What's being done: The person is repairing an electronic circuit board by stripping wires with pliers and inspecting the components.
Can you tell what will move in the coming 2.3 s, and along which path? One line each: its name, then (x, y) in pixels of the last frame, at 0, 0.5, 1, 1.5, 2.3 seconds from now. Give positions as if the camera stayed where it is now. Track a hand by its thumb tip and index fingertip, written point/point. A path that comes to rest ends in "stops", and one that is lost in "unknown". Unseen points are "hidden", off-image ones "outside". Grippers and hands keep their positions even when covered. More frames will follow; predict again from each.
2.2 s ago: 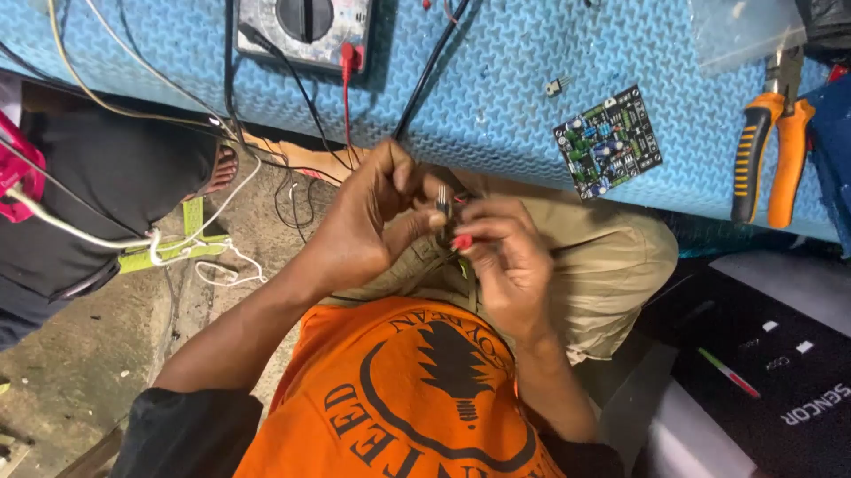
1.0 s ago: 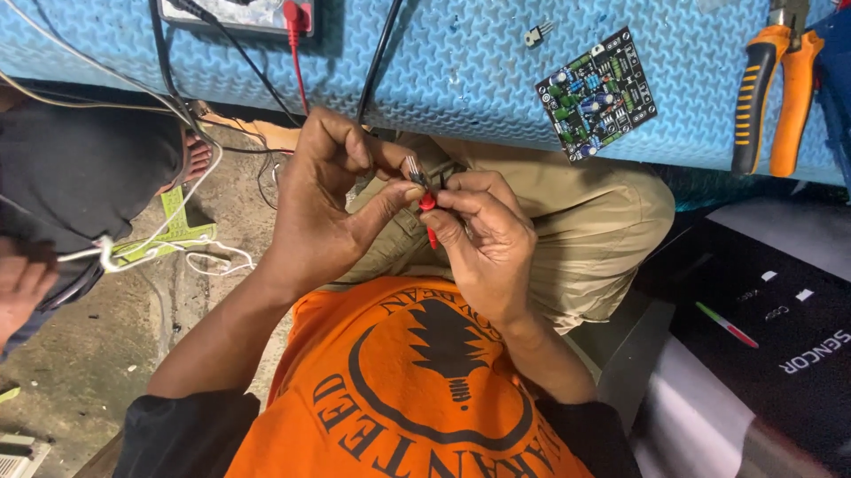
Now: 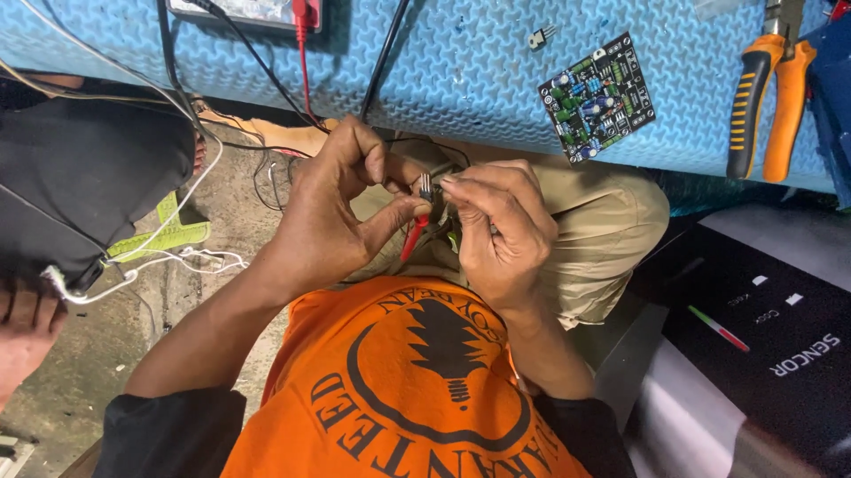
small three-legged transistor: (425, 190) (427, 190) (427, 193) (423, 182) (409, 174)
red multimeter test lead: (415, 236) (413, 238) (412, 243) (427, 217) (445, 189)
left hand: (427, 203)/(373, 181) (428, 202)/(376, 183) (427, 204)/(378, 186) (426, 195)/(396, 174) (413, 191)/(405, 162)
right hand: (456, 183)/(449, 181) (455, 181)/(444, 181) (461, 184)/(440, 185) (458, 197)/(442, 203) (539, 431)/(502, 423)

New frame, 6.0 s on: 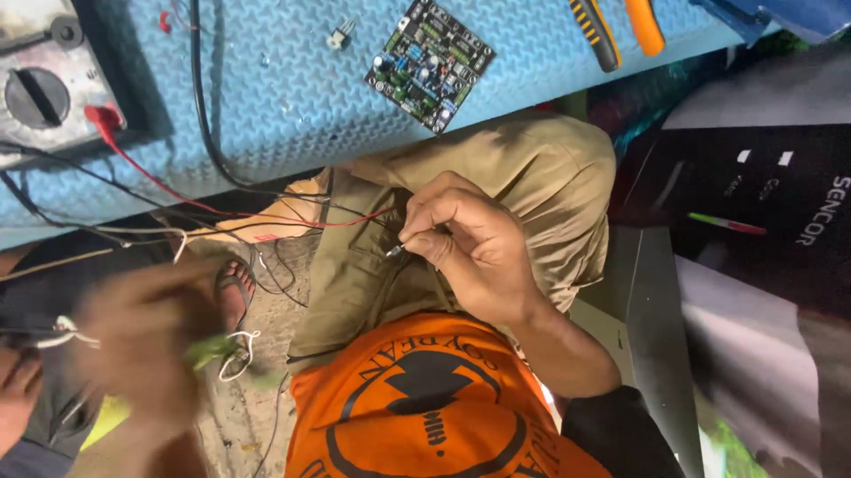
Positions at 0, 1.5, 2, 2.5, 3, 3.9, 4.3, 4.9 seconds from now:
small three-legged transistor: (395, 250) (406, 250) (379, 237) (397, 241) (400, 243) (396, 244) (392, 239) (399, 242)
green and black cutting pliers: (213, 351) (421, 297) (445, 261) (437, 258) (436, 256) (430, 252) (438, 255) (422, 251)
left hand: (197, 253)/(221, 245) (398, 257)/(401, 248) (377, 251)/(375, 236) (396, 254)/(394, 239) (398, 253)/(392, 242) (400, 252)/(392, 245) (394, 252)/(390, 238) (397, 250)/(400, 245)
right hand: (408, 227)/(408, 230) (426, 289)/(377, 242) (447, 284)/(438, 234) (427, 263)/(425, 241) (426, 259)/(419, 242) (415, 269)/(412, 243) (438, 265)/(428, 231) (440, 240)/(431, 221)

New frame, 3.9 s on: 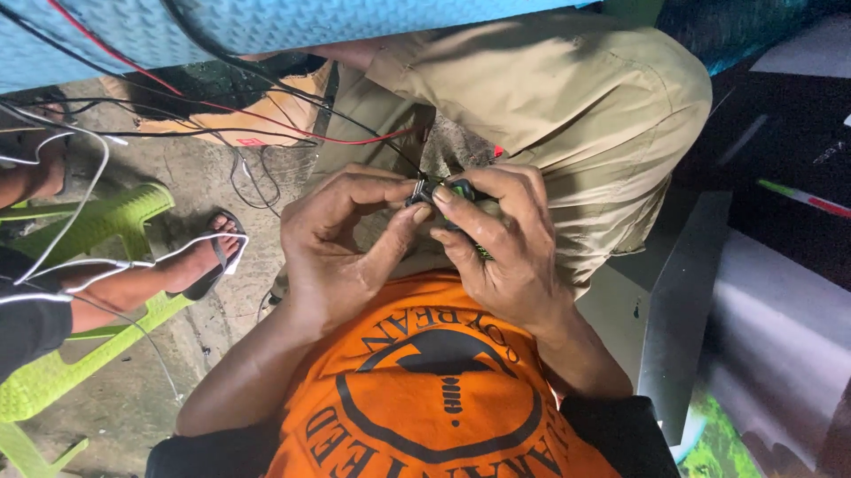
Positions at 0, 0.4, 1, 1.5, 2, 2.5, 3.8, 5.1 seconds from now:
small three-legged transistor: (419, 191) (412, 183) (421, 188) outside outside outside outside outside
green and black cutting pliers: (463, 208) (468, 211) (448, 203) (462, 140) (476, 55) outside outside outside
left hand: (423, 204)/(413, 192) (413, 202)/(409, 182) (417, 199)/(421, 192) outside outside outside outside outside
right hand: (438, 228)/(441, 194) (465, 224)/(459, 177) (474, 191)/(466, 164) (528, 92)/(485, 59) outside outside outside outside

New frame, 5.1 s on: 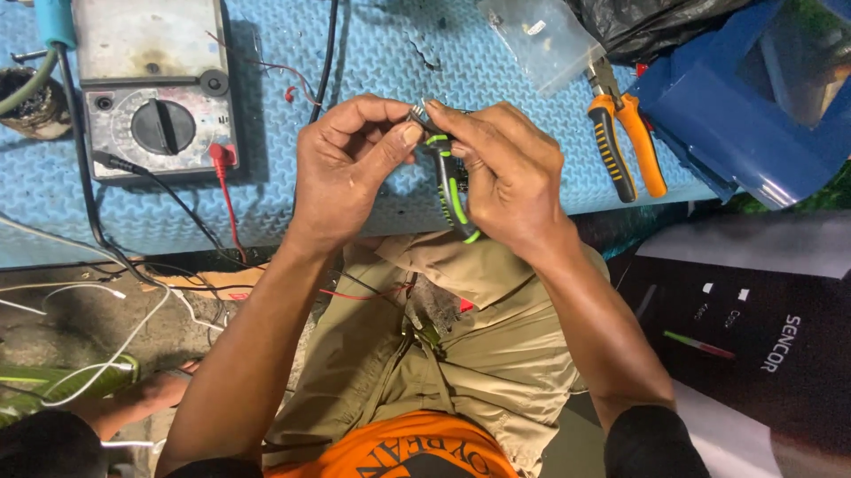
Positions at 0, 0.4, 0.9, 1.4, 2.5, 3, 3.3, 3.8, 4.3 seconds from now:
green and black cutting pliers: (448, 173) (447, 177) (442, 178) (466, 185) (454, 181) (446, 175) (451, 171) (448, 173) (440, 174)
left hand: (415, 132)/(411, 116) (416, 136)/(412, 120) (414, 134)/(411, 116) (417, 139)/(416, 113) (406, 127)/(425, 107) (393, 117)/(422, 110) (393, 116)/(417, 113) (393, 108)/(412, 111) (410, 131)/(409, 116)
right hand: (474, 132)/(437, 108) (481, 133)/(439, 112) (483, 135)/(439, 112) (487, 139)/(466, 118) (478, 139)/(451, 119) (464, 137)/(440, 116) (470, 130)/(443, 110) (474, 128)/(440, 110) (474, 127)/(431, 109)

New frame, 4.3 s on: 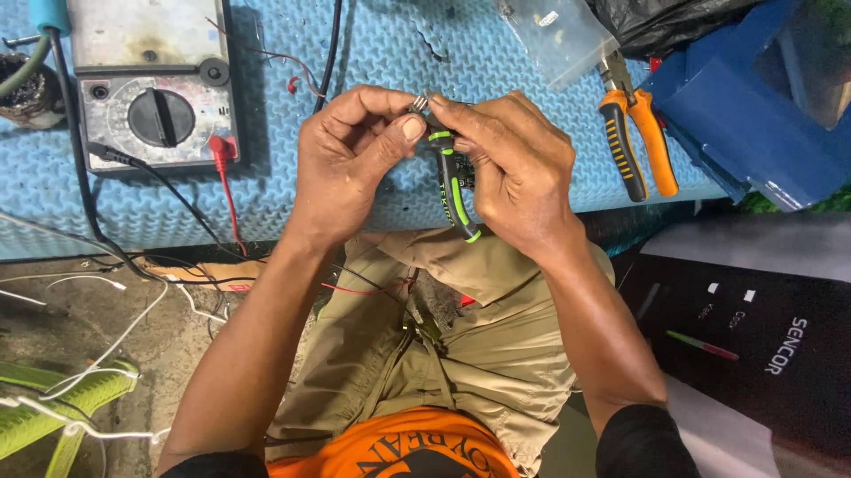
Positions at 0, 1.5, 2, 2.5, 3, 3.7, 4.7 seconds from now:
green and black cutting pliers: (448, 170) (449, 178) (443, 178) (439, 171) (446, 172) (448, 171) (587, 108)
left hand: (418, 125)/(417, 109) (412, 131)/(416, 115) (409, 128)/(409, 114) (408, 120)/(409, 105) (402, 113)/(412, 94) (411, 121)/(416, 107) (408, 103)/(408, 102)
right hand: (484, 121)/(441, 102) (473, 131)/(439, 112) (473, 128)/(438, 110) (475, 127)/(445, 104) (473, 127)/(442, 108) (470, 124)/(439, 110) (601, 93)/(593, 58)

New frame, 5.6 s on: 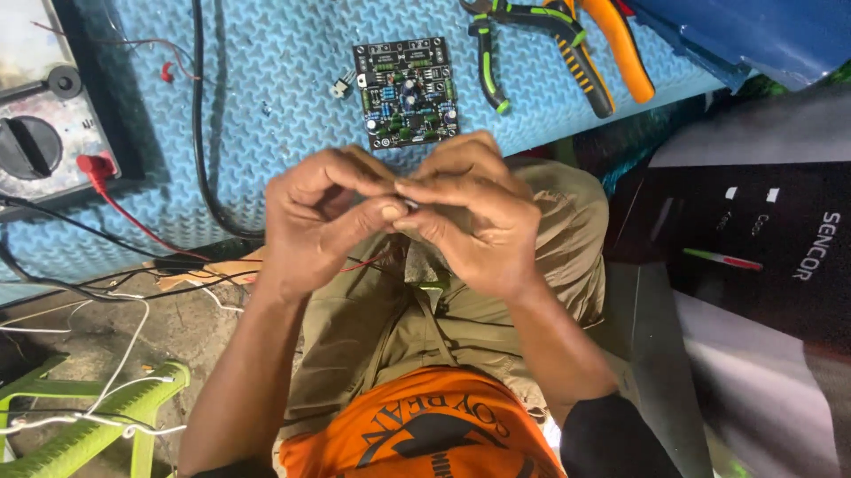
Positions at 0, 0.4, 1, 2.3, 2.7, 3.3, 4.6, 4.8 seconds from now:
small three-legged transistor: (406, 203) (446, 237) (437, 234) hidden hidden hidden (450, 270) (451, 270)
black circuit board: (406, 93) (406, 93) (406, 93) (405, 91) (414, 94) (400, 185) (403, 243) (405, 243)
left hand: (401, 207)/(387, 197) (433, 231)/(442, 232) (427, 236)/(421, 219) (382, 156)/(361, 144) (372, 160)/(365, 149) (393, 214)/(387, 196) (404, 286)/(382, 256) (406, 288)/(384, 266)
right hand: (402, 215)/(408, 185) (450, 246)/(455, 248) (438, 244)/(444, 228) (452, 140)/(449, 106) (448, 143)/(446, 130) (416, 250)/(416, 239) (448, 274)/(461, 271) (455, 274)/(462, 274)

